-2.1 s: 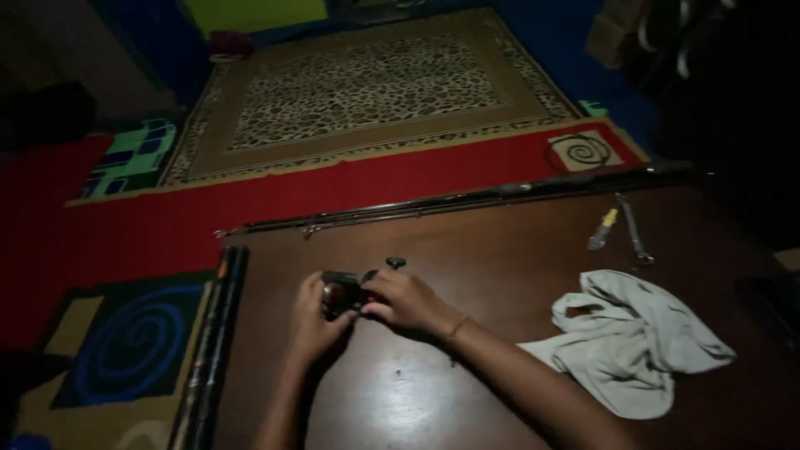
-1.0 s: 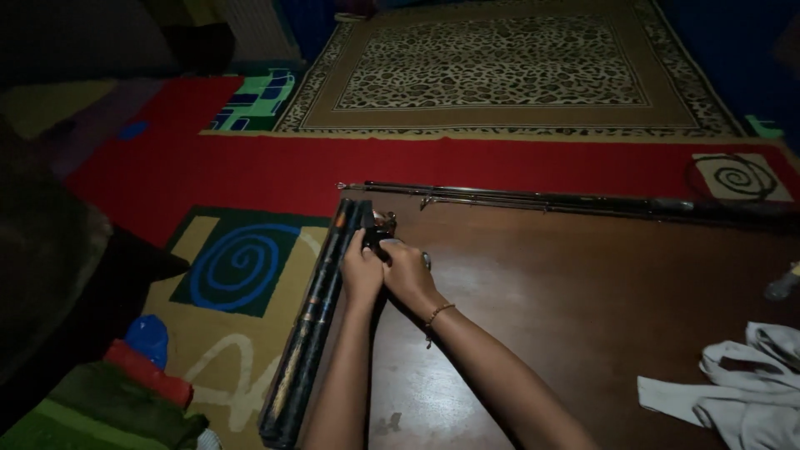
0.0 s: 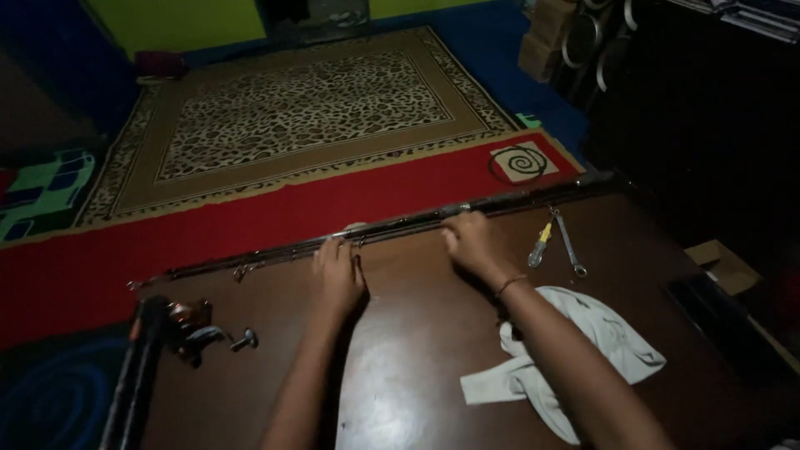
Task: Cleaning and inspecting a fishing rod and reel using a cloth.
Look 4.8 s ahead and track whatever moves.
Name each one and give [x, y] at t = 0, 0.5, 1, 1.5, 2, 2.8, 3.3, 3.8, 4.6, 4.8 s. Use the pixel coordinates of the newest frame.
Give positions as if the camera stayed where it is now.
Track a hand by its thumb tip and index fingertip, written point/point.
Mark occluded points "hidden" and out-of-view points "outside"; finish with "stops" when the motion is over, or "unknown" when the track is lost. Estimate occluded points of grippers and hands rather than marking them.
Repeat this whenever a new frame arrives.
black fishing rod section with handle: [406, 220] [396, 224] [397, 217] [379, 300] [384, 332] [377, 337] [374, 337] [352, 338] [316, 372] [316, 372]
white cloth: [588, 350] [588, 350] [588, 350] [588, 350] [588, 350] [588, 350] [588, 350] [556, 371] [582, 364] [586, 363]
left hand: [356, 263]/[352, 244] [332, 256]/[335, 233] [324, 256]/[322, 222] [277, 337]/[280, 315] [291, 362]/[295, 360] [303, 376]/[296, 367] [300, 369]/[298, 365] [292, 372]/[272, 346] [400, 377]/[383, 330] [394, 367]/[381, 352]
right hand: [447, 236]/[446, 228] [484, 215]/[465, 198] [505, 222]/[481, 192] [492, 295]/[472, 277] [498, 321]/[485, 303] [482, 323]/[476, 304] [471, 323]/[469, 293] [563, 359]/[551, 332] [637, 340]/[631, 323] [654, 355]/[648, 335]

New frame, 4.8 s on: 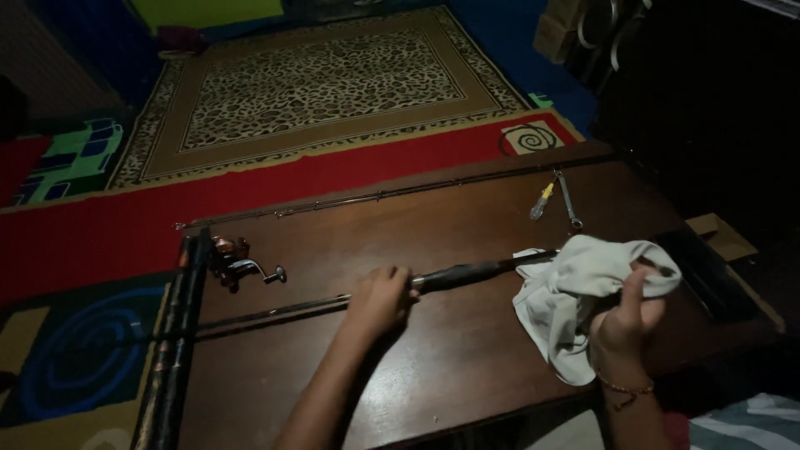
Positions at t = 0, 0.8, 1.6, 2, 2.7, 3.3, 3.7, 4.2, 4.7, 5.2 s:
black fishing rod section with handle: [344, 300] [265, 322] [253, 314] [251, 318] [258, 327] [269, 331] [289, 340] [339, 301] [408, 298] [406, 296]
white cloth: [581, 294] [564, 271] [560, 253] [563, 251] [571, 258] [561, 283] [530, 289] [550, 293] [518, 307] [516, 320]
left hand: [414, 293]/[403, 280] [336, 321]/[350, 283] [328, 291]/[335, 274] [324, 296]/[336, 278] [337, 304]/[339, 281] [362, 303]/[358, 285] [366, 307]/[379, 290] [363, 304]/[357, 286] [379, 304]/[369, 292] [336, 314]/[318, 299]
right hand: [639, 277]/[635, 264] [511, 269]/[489, 257] [497, 262]/[495, 246] [516, 225]/[513, 224] [506, 239]/[504, 227] [478, 266]/[479, 253] [394, 312]/[394, 279] [464, 269]/[455, 259] [403, 303]/[406, 284] [434, 287]/[429, 278]

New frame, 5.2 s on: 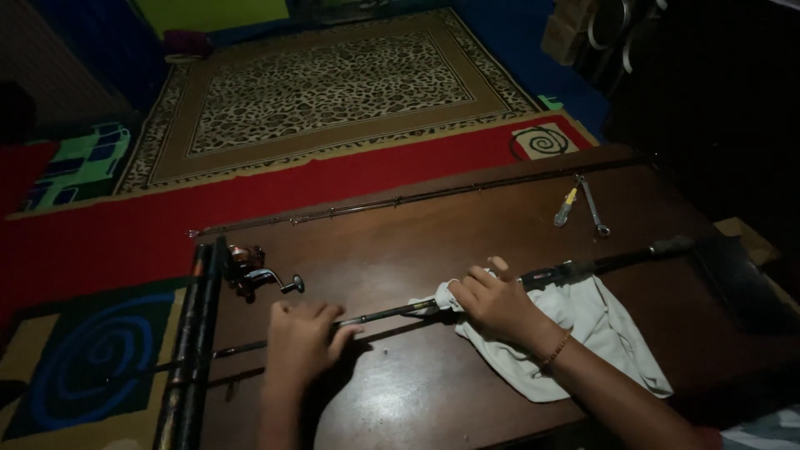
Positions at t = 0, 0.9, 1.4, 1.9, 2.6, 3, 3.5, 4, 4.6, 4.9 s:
black fishing rod section with handle: [431, 304] [418, 289] [455, 261] [460, 261] [464, 266] [470, 269] [477, 271] [479, 273] [498, 266] [499, 262]
white cloth: [556, 331] [516, 322] [517, 327] [513, 328] [490, 326] [439, 325] [369, 333] [361, 342] [369, 340] [369, 338]
left hand: [360, 323]/[340, 307] [360, 309]/[345, 306] [187, 297]/[155, 294] [176, 305]/[154, 302] [199, 302]/[184, 298] [215, 300]/[199, 291] [227, 295]/[244, 271] [239, 294]/[246, 275] [265, 296]/[267, 293] [269, 295]/[268, 289]
right hand: [461, 295]/[456, 286] [386, 293]/[387, 285] [417, 262]/[418, 259] [424, 264]/[425, 259] [368, 277]/[368, 272] [321, 284]/[324, 280] [252, 286]/[253, 284] [263, 289]/[260, 286] [270, 293]/[268, 286] [270, 292]/[268, 286]

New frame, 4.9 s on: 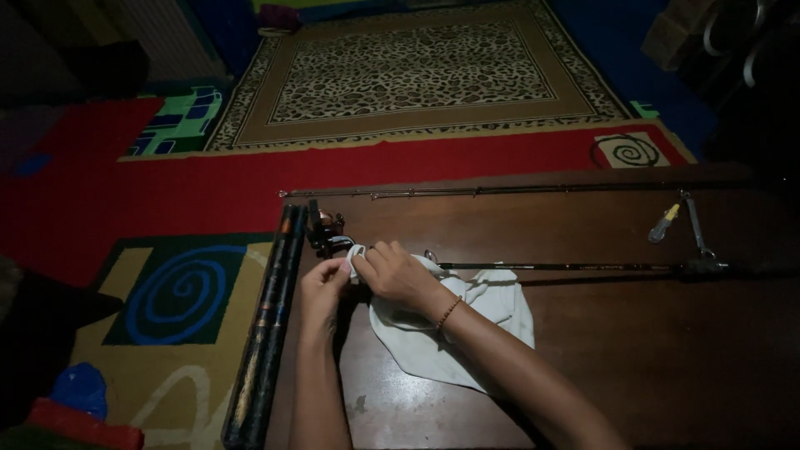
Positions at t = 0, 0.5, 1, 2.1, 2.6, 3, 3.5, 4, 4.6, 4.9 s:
black fishing rod section with handle: [591, 266] [580, 263] [582, 264] [521, 262] [515, 279] [483, 270] [470, 263] [441, 296] [427, 290] [425, 287]
white cloth: [452, 320] [449, 326] [510, 327] [589, 334] [591, 330] [607, 325] [683, 293] stops
left hand: [349, 266]/[348, 260] [323, 255]/[328, 259] [317, 258]/[321, 254] [329, 264]/[261, 278] [430, 290]/[430, 275] [412, 280]/[413, 269] [390, 265]/[391, 263] [516, 280]/[517, 269] [507, 288]/[503, 270] [516, 293]/[510, 271]
right hand: [360, 262]/[357, 256] [386, 253]/[385, 247] [516, 262]/[514, 250] [519, 260]/[513, 252] [542, 295]/[545, 284] [607, 357]/[601, 335] [614, 266]/[626, 225] [587, 279]/[578, 261] [559, 290]/[568, 269] [556, 291]/[564, 273]

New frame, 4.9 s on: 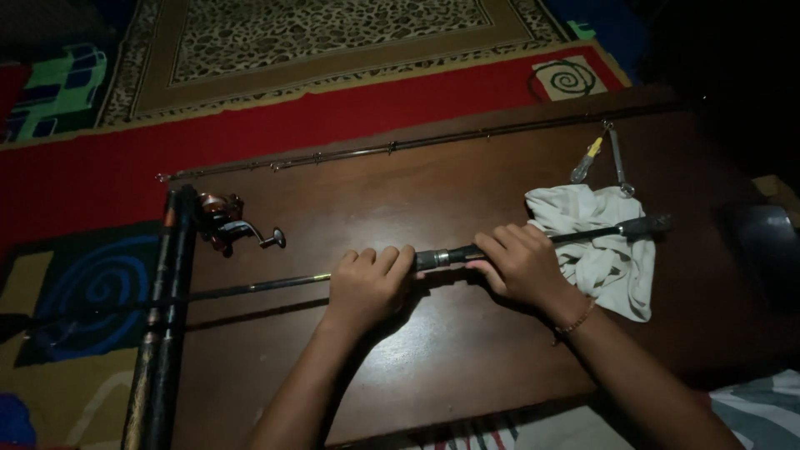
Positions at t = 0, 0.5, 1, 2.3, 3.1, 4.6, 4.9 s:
left hand: [422, 272]/[413, 248] [419, 269]/[399, 244] [416, 262]/[397, 248] [427, 267]/[407, 241] [415, 248]/[414, 243] [424, 263]/[418, 244] [424, 256]/[422, 240]
right hand: [468, 261]/[478, 239] [466, 263]/[476, 240] [466, 263]/[478, 241] [463, 249]/[470, 225] [463, 254]/[466, 238] stops

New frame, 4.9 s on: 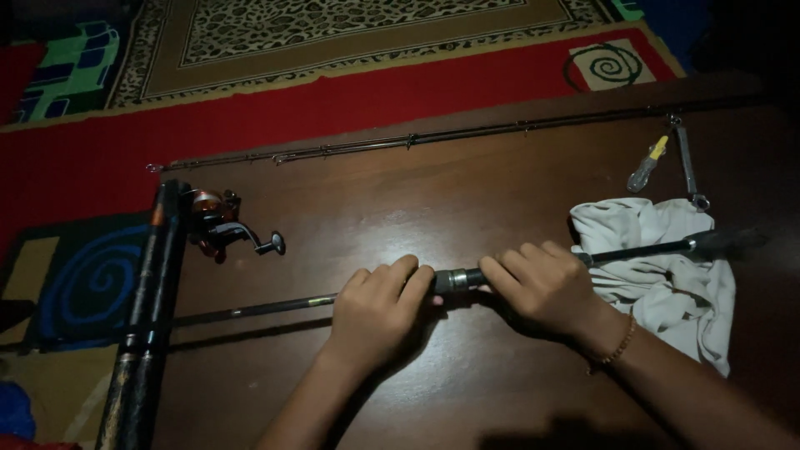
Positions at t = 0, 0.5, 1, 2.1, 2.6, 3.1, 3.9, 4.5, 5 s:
left hand: [433, 286]/[432, 265] [440, 292]/[424, 269] [441, 294]/[423, 275] [445, 295]/[427, 272] [444, 294]/[426, 281] [437, 288]/[421, 286] [437, 291]/[422, 283] [451, 295]/[427, 274] [452, 297]/[429, 278]
right hand: [485, 272]/[483, 258] [474, 280]/[489, 262] [476, 282]/[488, 266] [485, 276]/[492, 263] [479, 283]/[490, 266] [480, 281]/[489, 265] [488, 274]/[492, 266] [486, 276]/[495, 263] [480, 289]/[493, 266]

